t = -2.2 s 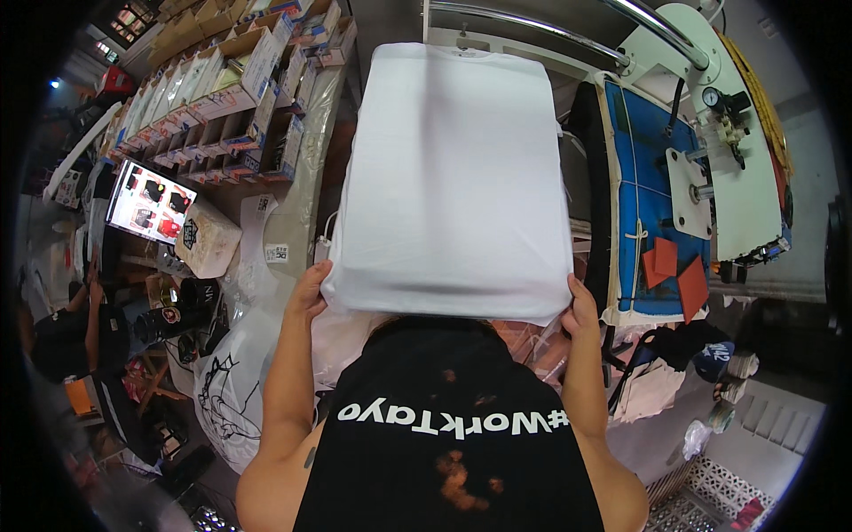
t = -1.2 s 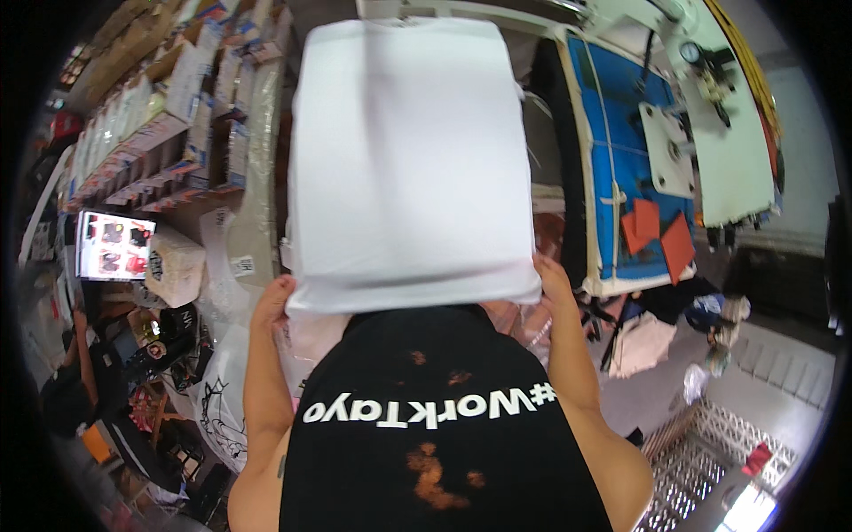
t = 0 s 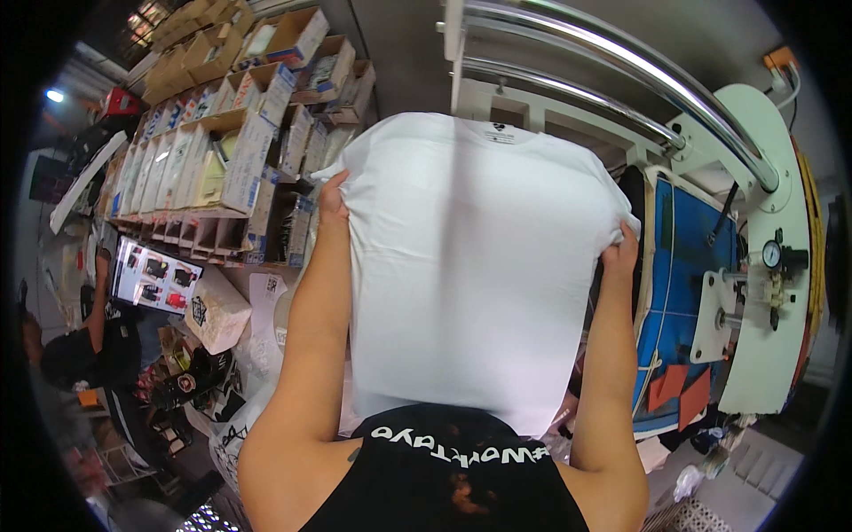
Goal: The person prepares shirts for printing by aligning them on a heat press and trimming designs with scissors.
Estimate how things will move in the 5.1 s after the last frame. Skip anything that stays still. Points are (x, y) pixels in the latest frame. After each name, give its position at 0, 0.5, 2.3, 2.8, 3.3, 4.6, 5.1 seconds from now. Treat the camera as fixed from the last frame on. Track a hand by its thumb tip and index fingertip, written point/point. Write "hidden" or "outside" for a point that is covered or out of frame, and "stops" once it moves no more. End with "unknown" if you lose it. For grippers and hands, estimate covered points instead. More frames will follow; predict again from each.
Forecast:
transfer film with line drawing of a woman: hidden hidden (242, 440) (225, 424) (293, 493) (453, 332) (452, 331)
left hand: (349, 169)/(358, 162) (356, 167)/(366, 162) (262, 403)/(249, 396) (212, 432)/(217, 425) (258, 483)/(251, 460) (482, 368)/(497, 355) (496, 366)/(502, 365)

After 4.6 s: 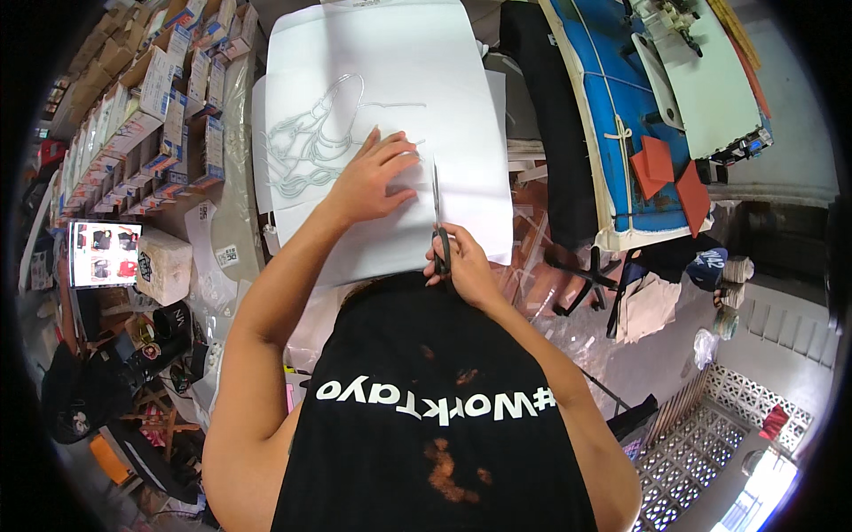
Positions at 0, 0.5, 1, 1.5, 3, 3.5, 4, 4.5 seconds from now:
transfer film with line drawing of a woman: (359, 153) (358, 153) (357, 158) (351, 163) (365, 121) (360, 129) (346, 142) (335, 159)
black-handled scissors: (439, 226) (440, 220) (443, 197) (443, 170) (434, 228) (434, 196) (427, 140) (434, 93)
left hand: (406, 186)/(413, 162) (419, 178)/(423, 174) (421, 186)/(428, 181) (416, 202)/(422, 196) (412, 183)/(417, 180) (412, 196)/(417, 190) (401, 228)/(408, 224) (404, 243)/(379, 199)
right hand: (434, 240)/(434, 229) (435, 232)/(436, 223) (436, 210)/(435, 208) (441, 181)/(438, 176) (428, 241)/(428, 234) (429, 203)/(427, 205) (425, 148)/(422, 152) (432, 104)/(433, 104)

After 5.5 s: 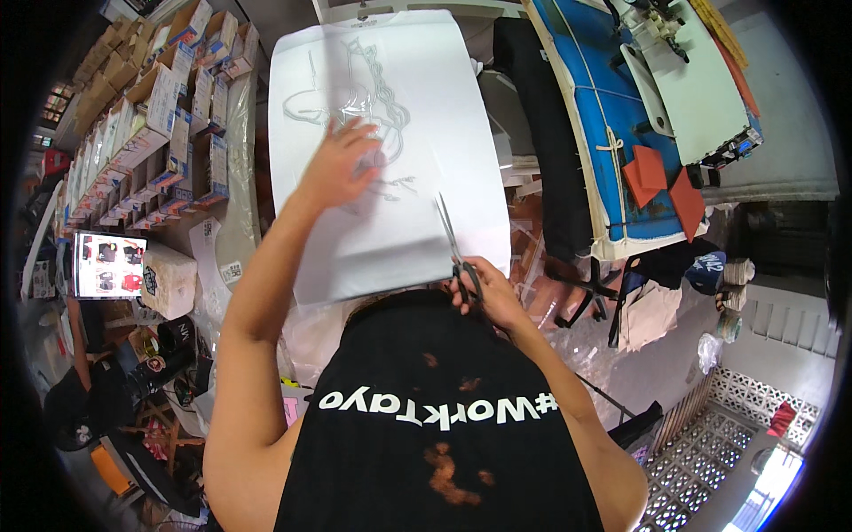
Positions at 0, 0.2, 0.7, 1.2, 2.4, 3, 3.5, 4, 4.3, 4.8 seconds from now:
transfer film with line drawing of a woman: (362, 140) (363, 137) (359, 142) (359, 152) (363, 157) (361, 159) (362, 172) (361, 175) (357, 185) (298, 216)
black-handled scissors: (455, 253) (442, 241) (435, 239) (434, 211) (442, 251) (440, 259) (438, 234) (437, 219) (435, 200) (531, 228)
left hand: (377, 173)/(377, 149) (417, 212)/(420, 188) (414, 211)/(420, 203) (418, 220)/(424, 211) (422, 237)/(425, 232) (421, 241)/(424, 234) (421, 251)/(425, 243) (418, 259)/(422, 255) (406, 280)/(410, 275) (247, 76)/(254, 67)
right hand: (459, 271)/(453, 257) (439, 254)/(438, 244) (428, 253)/(431, 245) (431, 222)/(428, 224) (436, 267)/(437, 256) (437, 277)/(437, 265) (434, 248)/(432, 238) (435, 235)/(432, 225) (429, 215)/(431, 206) (524, 256)/(533, 233)

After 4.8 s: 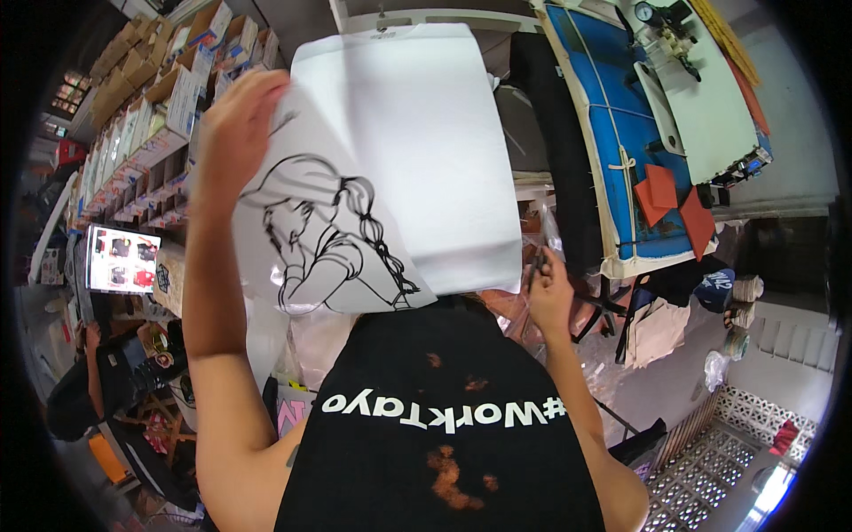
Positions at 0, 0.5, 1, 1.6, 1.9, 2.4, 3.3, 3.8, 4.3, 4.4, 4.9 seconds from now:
white T-shirt: (419, 160) (419, 160) (419, 160) (419, 160) (419, 160) (419, 160) (419, 160) (419, 160) (419, 160) (405, 164) (400, 163)
transfer film with line drawing of a woman: (319, 226) (376, 188) (401, 149) (394, 148) (389, 153) stops
black-handled scissors: (543, 246) (674, 218) (764, 111) hidden hidden hidden hidden hidden hidden hidden hidden
left hand: (274, 86)/(281, 78) (372, 185)/(365, 171) (387, 198)/(374, 166) (352, 201)/(347, 178) (350, 208)/(341, 186) (345, 210)/(336, 185) (344, 210)/(339, 188) (344, 210)/(339, 188) (280, 154)/(291, 163) (293, 168)/(313, 179) (266, 205)/(264, 183)
right hand: (536, 273)/(545, 251) (661, 236)/(673, 215) (768, 122)/(769, 113) (608, 104)/(608, 85) (453, 211)/(452, 181) (452, 213)/(452, 181) (453, 214)/(454, 182) (452, 212)/(453, 181) (520, 133)/(511, 143) (516, 136)/(498, 147) (533, 126)/(537, 107)

